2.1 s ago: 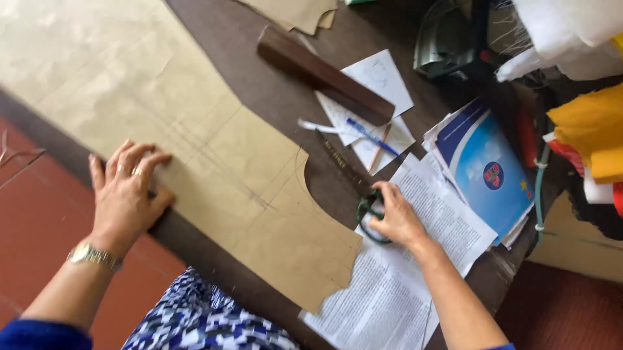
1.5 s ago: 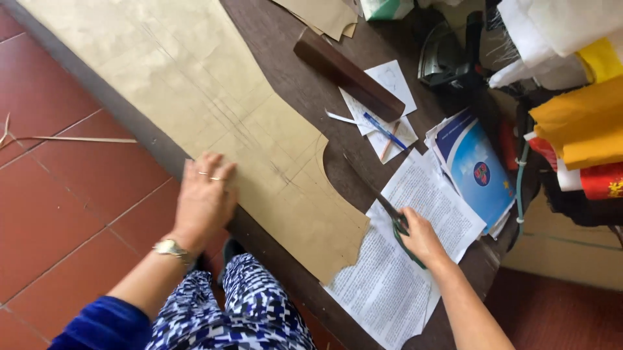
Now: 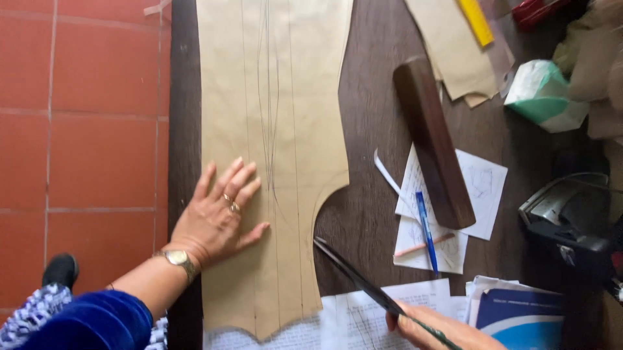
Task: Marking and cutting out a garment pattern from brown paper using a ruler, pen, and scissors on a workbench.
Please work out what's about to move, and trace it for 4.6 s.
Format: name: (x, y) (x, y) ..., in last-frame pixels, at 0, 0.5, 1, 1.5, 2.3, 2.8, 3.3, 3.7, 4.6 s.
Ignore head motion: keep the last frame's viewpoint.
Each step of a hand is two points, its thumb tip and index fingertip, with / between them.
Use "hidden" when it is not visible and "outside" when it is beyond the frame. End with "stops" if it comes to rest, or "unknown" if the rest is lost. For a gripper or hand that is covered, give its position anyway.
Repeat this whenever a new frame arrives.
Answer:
large scissors with green handles: (382, 297) (395, 290) (400, 287) (400, 286) (401, 287) (401, 290) (400, 291) (399, 292) (390, 293)
right hand: (398, 320)/(386, 330) (408, 310)/(397, 287) (412, 307)/(401, 282) (411, 305)/(403, 281) (409, 307)/(406, 289) (410, 309)/(401, 285) (411, 313)/(401, 287) (407, 314)/(400, 297) (392, 313)/(400, 316)

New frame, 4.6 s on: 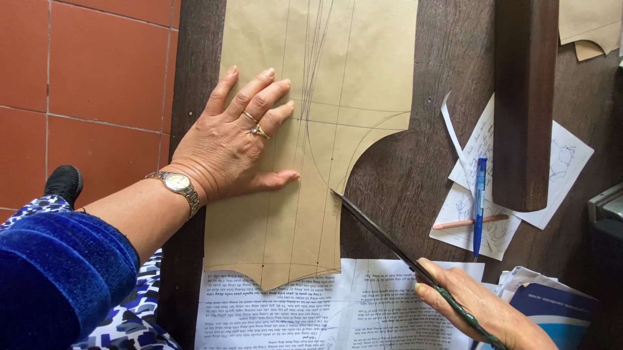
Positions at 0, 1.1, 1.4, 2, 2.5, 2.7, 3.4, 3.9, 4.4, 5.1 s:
large scissors with green handles: (414, 266) (408, 267) (407, 267) (404, 268) (397, 266) (395, 266) (392, 268) (386, 267) (380, 267) (371, 265)
left hand: (296, 180)/(290, 104) (295, 178)/(289, 104) (295, 178)/(290, 104) (295, 178)/(288, 103) (295, 177)/(290, 102) (295, 177)/(291, 103) (297, 175)/(292, 102) (298, 172)/(293, 103) (295, 163)/(292, 103) (292, 157)/(292, 102)
right hand: (414, 288)/(419, 293) (406, 289)/(398, 283) (411, 291)/(398, 269) (401, 289)/(399, 292) (407, 297)/(395, 267) (404, 297)/(392, 264) (394, 293)/(379, 269) (392, 296)/(383, 265) (384, 293)/(373, 266) (368, 287)/(355, 287)

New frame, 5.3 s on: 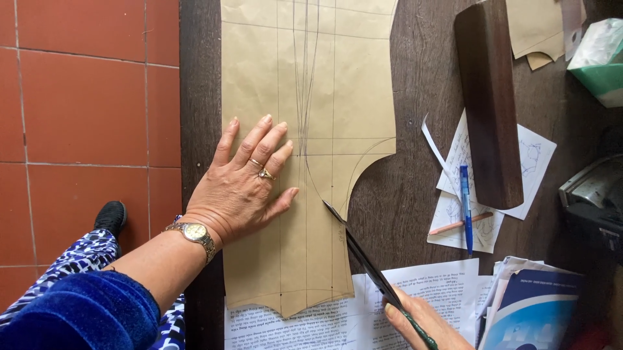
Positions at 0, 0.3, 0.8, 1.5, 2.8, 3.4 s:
large scissors with green handles: (380, 280) (372, 277) (372, 280) (377, 277) (365, 272) (363, 275)
right hand: (382, 303)/(361, 285) (375, 301)/(355, 280) (373, 301)/(350, 296) (351, 300)/(327, 286) (362, 290)/(336, 266) (361, 293)/(333, 284)

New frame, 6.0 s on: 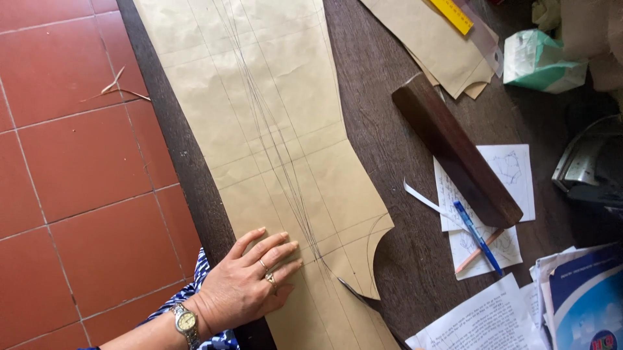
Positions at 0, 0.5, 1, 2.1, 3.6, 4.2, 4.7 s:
large scissors with green handles: hidden (395, 339) (396, 336) (397, 337) (388, 330) (384, 325) (384, 326)

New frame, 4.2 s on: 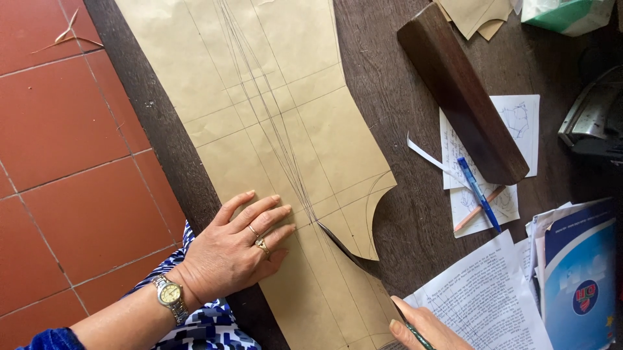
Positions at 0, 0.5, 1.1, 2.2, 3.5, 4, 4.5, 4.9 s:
large scissors with green handles: (381, 286) (381, 287) (383, 287) (378, 285) (372, 284) (370, 278) stops
left hand: (288, 246)/(293, 227) (289, 244)/(293, 228) (290, 246)/(293, 229) (287, 245)/(292, 229) (317, 280)/(333, 275) (385, 305)/(370, 306) (375, 304)/(375, 300) (381, 311)/(371, 300)
right hand: (391, 324)/(387, 298) (393, 324)/(394, 296) (396, 326)/(397, 296) (384, 318)/(400, 335) (379, 318)/(356, 299) (388, 313)/(376, 290) unknown

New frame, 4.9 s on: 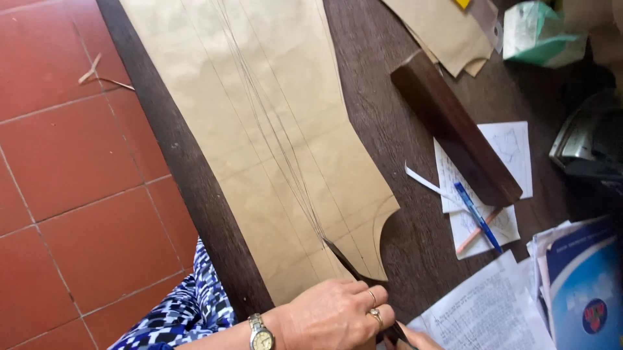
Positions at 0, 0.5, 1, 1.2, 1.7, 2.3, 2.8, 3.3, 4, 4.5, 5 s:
left hand: (386, 331)/(377, 321) (380, 331)/(377, 326) (282, 220)/(289, 211) (282, 225)/(296, 210) (280, 225)/(296, 205) (276, 224)/(293, 202) (278, 225)/(295, 202) (278, 222)/(296, 201) (279, 229)/(300, 210) (276, 224)/(296, 204) (277, 224)/(296, 204)

